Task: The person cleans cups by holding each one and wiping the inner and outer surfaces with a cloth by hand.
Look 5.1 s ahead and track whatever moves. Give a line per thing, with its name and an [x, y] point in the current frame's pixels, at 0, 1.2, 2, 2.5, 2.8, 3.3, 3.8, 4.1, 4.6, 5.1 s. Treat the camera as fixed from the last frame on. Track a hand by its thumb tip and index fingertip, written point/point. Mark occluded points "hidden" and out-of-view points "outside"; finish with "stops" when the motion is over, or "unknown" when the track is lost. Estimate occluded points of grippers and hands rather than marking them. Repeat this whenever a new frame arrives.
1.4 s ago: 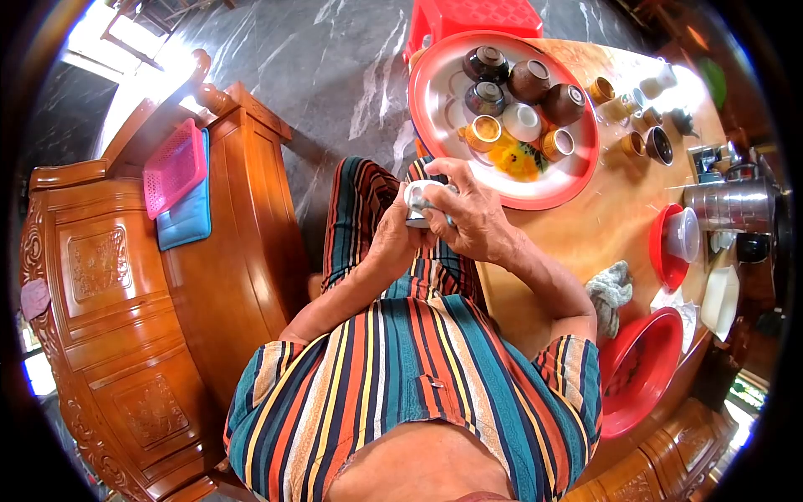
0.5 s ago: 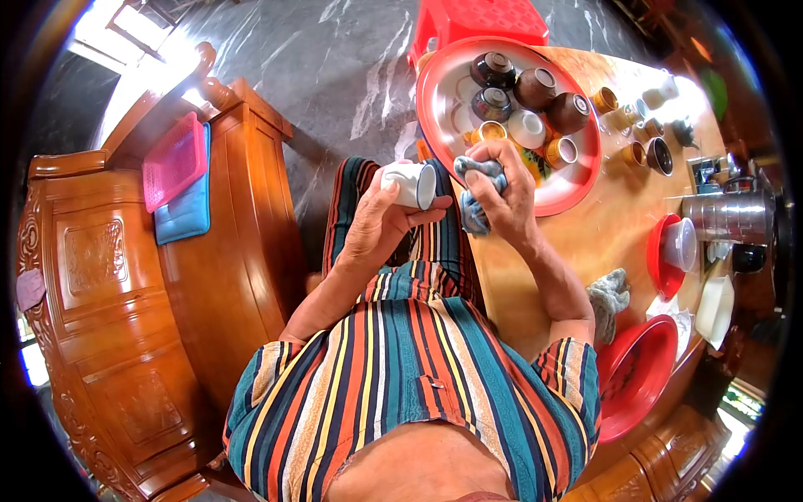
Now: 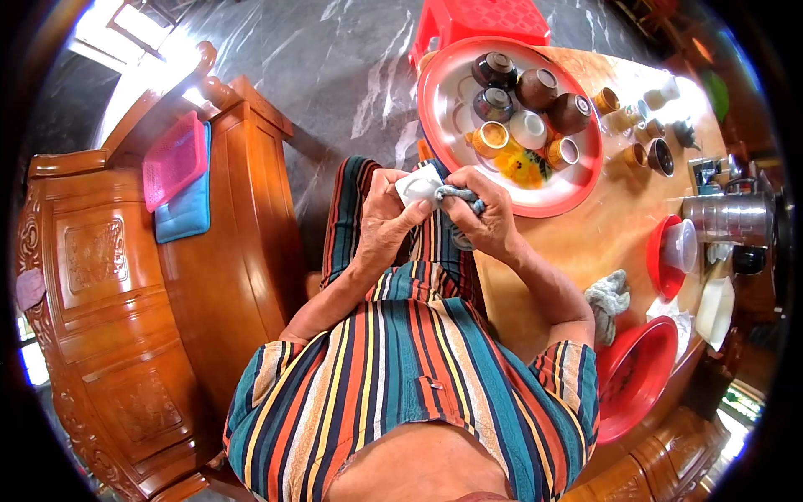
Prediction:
small white handled cup: [419, 188] [465, 114] stops
white cup with dark rim and colourful print: [637, 110] [637, 110] [637, 110] [638, 109] [639, 120] [617, 147] [550, 154] [502, 162] [420, 179] [414, 194]
blue and white striped cloth: [462, 206] [698, 228] [712, 254] [711, 258] [707, 239] [681, 160] [523, 163] [455, 191] [484, 166] [468, 206]
left hand: [427, 200]/[413, 181] [469, 130]/[473, 91] [638, 135]/[647, 123] [639, 124]/[645, 120] [644, 127]/[646, 124] [635, 159]/[628, 141] [496, 169]/[492, 139] [394, 172]/[429, 173] [428, 192]/[414, 165] [423, 215]/[405, 167]
right hand: [451, 199]/[452, 188] [738, 243]/[726, 198] [734, 285]/[736, 255] [738, 278]/[736, 245] [736, 256]/[731, 225] [704, 167]/[686, 142] [532, 182]/[527, 135] [447, 210]/[472, 165] [508, 147]/[489, 132] [468, 235]/[446, 180]

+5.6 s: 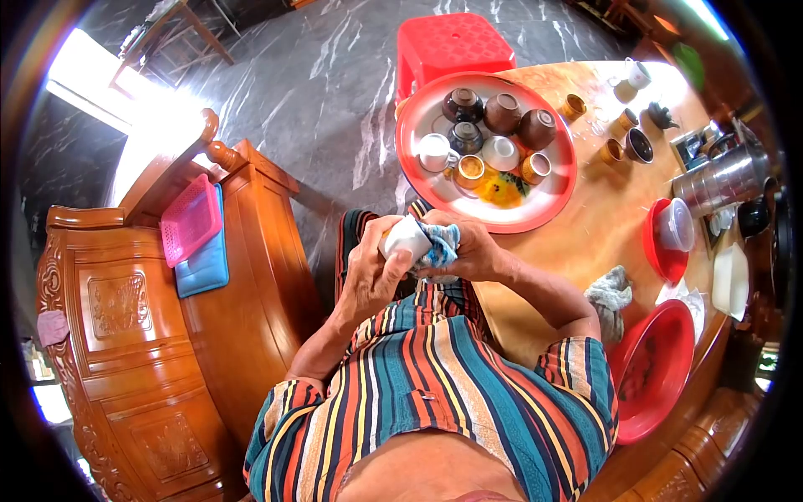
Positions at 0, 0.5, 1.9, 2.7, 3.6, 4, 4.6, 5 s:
white cup with dark rim and colourful print: [405, 240] [413, 241] [418, 241] [398, 249] [402, 238] [379, 228] [404, 251] [421, 250]
blue and white striped cloth: [438, 245] [444, 246] [440, 257] [426, 256] [432, 249] [428, 209] [417, 215] [441, 275]
left hand: [417, 255]/[400, 218] [432, 262]/[403, 212] [414, 251]/[409, 230] [378, 218]/[399, 236] [386, 236]/[401, 228] [353, 221]/[375, 221] [396, 262]/[399, 228] [417, 277]/[419, 236]
right hand: [423, 279]/[414, 241] [430, 245]/[429, 238] [415, 265]/[408, 249] [417, 276]/[413, 247] [416, 270]/[409, 243] [440, 240]/[426, 161] [433, 240]/[416, 192] [418, 252]/[408, 240]

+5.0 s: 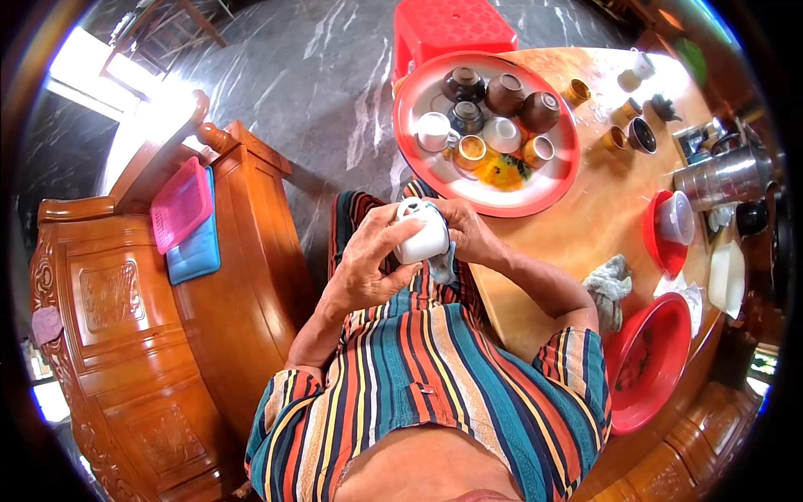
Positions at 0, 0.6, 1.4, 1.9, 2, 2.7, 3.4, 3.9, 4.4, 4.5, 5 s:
blue and white striped cloth: [442, 260] [439, 256] [412, 211] [440, 268] [447, 269] [404, 221] [418, 201] [423, 192] [448, 261] [448, 260] [414, 204]
left hand: [416, 262]/[420, 219] [400, 255]/[379, 201] [419, 255]/[406, 220] [419, 264]/[398, 212] [422, 265]/[405, 215] [405, 240]/[400, 226] [424, 250]/[401, 218] [434, 269]/[403, 206] [417, 259]/[402, 215] [417, 255]/[401, 213] [401, 239]/[403, 223]
right hand: [418, 236]/[406, 223] [414, 241]/[404, 219] [421, 237]/[413, 204] [408, 243]/[398, 217] [412, 241]/[398, 224] [421, 240]/[398, 230] [433, 225]/[419, 194] [426, 222]/[427, 191] [414, 233]/[415, 230] [415, 232]/[421, 225] [427, 232]/[420, 209]

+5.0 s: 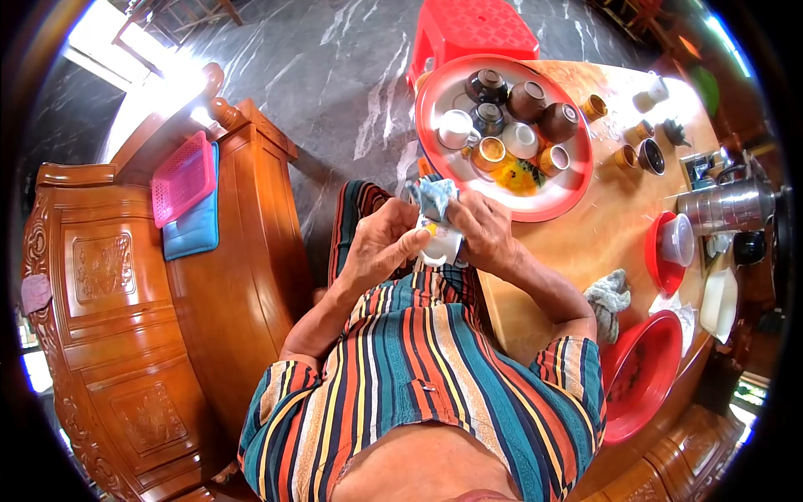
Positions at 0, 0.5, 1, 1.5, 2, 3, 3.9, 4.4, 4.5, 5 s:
white cup with dark rim and colourful print: [439, 240] [448, 214] [438, 226] [427, 249] [436, 229] [439, 232] [426, 245] [439, 236] [437, 236] [430, 229]
blue and white striped cloth: [435, 198] [471, 254] [428, 192] [429, 207] [434, 193] [430, 199] [427, 204] [453, 270] [455, 271] [447, 254]
left hand: [423, 232]/[423, 216] [442, 257]/[430, 198] [439, 253]/[424, 205] [418, 226]/[418, 242] [430, 246]/[425, 207] [438, 260]/[424, 216] [411, 226]/[425, 234] [439, 264]/[418, 235] [440, 265]/[420, 226] [427, 248]/[410, 215]
right hand: [445, 228]/[442, 203] [444, 220]/[432, 211] [444, 225]/[442, 209] [440, 235]/[424, 219] [442, 222]/[438, 201] [435, 233]/[435, 209] [441, 233]/[437, 205] [431, 238]/[431, 205] [428, 242]/[423, 212] [423, 235]/[421, 203]

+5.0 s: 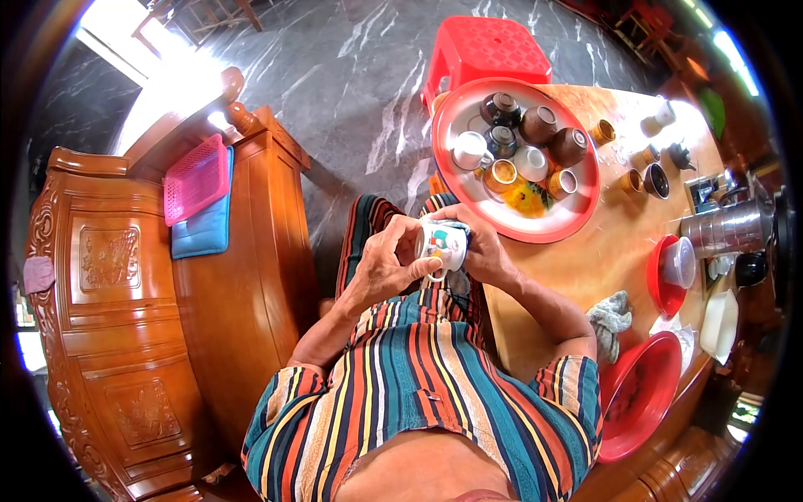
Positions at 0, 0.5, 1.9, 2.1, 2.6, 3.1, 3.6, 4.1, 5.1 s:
white cup with dark rim and colourful print: [443, 246] [437, 260] [437, 261] [446, 248] [452, 241] [444, 236] [430, 254] [445, 242] [436, 263]
blue and white striped cloth: [458, 270] [428, 219] [443, 228] [448, 218] [463, 223] [454, 212] [426, 223] [465, 236] [435, 229]
left hand: [441, 263]/[424, 231] [429, 242]/[436, 242] [426, 239]/[431, 240] [435, 242]/[434, 234] [443, 271]/[446, 229] [432, 245]/[437, 228] [430, 259]/[437, 225] [449, 265]/[436, 221] [438, 258]/[444, 226]
right hand: [436, 251]/[436, 220] [454, 244]/[435, 229] [453, 248]/[443, 241] [453, 241]/[456, 223] [445, 240]/[448, 227] [458, 231]/[458, 211] [443, 261]/[428, 248] [446, 243]/[451, 223] [446, 261]/[436, 241]

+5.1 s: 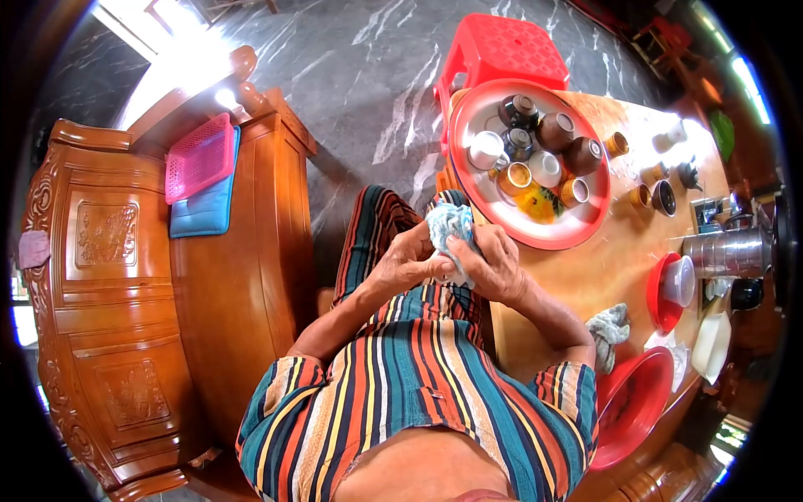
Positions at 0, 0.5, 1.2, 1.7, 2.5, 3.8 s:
white cup with dark rim and colourful print: [449, 264] [455, 253] [450, 248] [448, 255] [456, 236] [457, 235]
blue and white striped cloth: [450, 228] [471, 239] [456, 212] [449, 224] [482, 226] [473, 222]
left hand: [453, 259]/[459, 226] [456, 279]/[441, 233] [450, 257]/[435, 241] [454, 261]/[454, 224] [456, 262]/[448, 214] [444, 249]/[436, 223]
right hand: [459, 261]/[452, 241] [447, 260]/[453, 233] [464, 245]/[460, 223] [462, 255]/[453, 231] [460, 237]/[465, 225] [465, 233]/[471, 221]

